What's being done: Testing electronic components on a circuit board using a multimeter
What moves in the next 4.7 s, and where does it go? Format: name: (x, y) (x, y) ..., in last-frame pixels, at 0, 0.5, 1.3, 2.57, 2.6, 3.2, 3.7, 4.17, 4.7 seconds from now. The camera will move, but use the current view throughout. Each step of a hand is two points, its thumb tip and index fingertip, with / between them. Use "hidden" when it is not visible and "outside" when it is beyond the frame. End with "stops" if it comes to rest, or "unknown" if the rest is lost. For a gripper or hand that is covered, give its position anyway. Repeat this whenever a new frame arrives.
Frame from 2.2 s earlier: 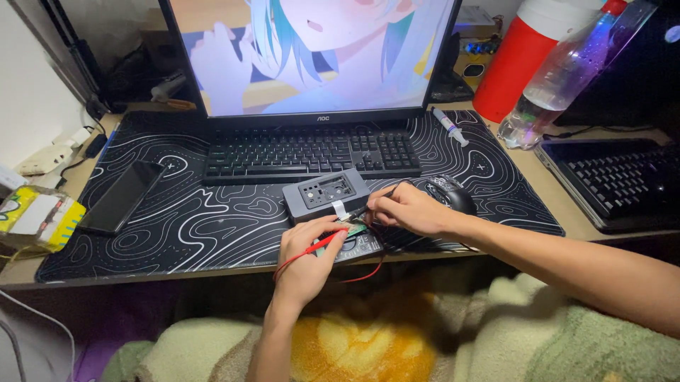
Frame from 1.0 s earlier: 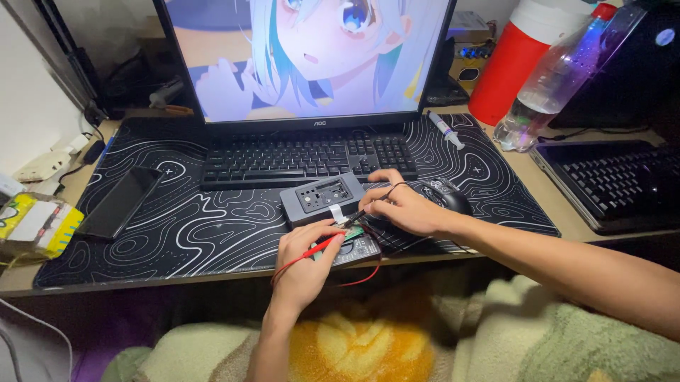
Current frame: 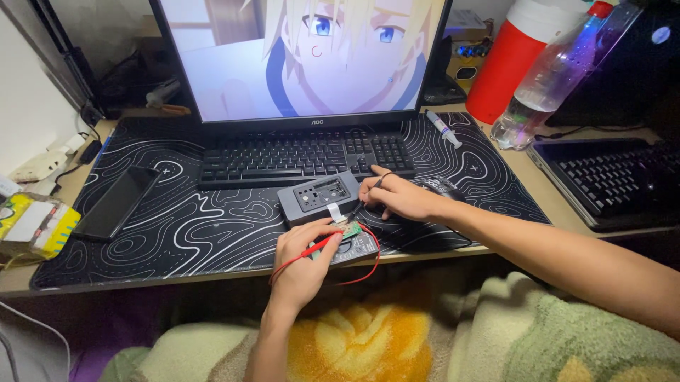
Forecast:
right hand: (361, 197)/(359, 205) (366, 196)/(359, 199) (362, 194)/(352, 173) (363, 194)/(353, 167) stops

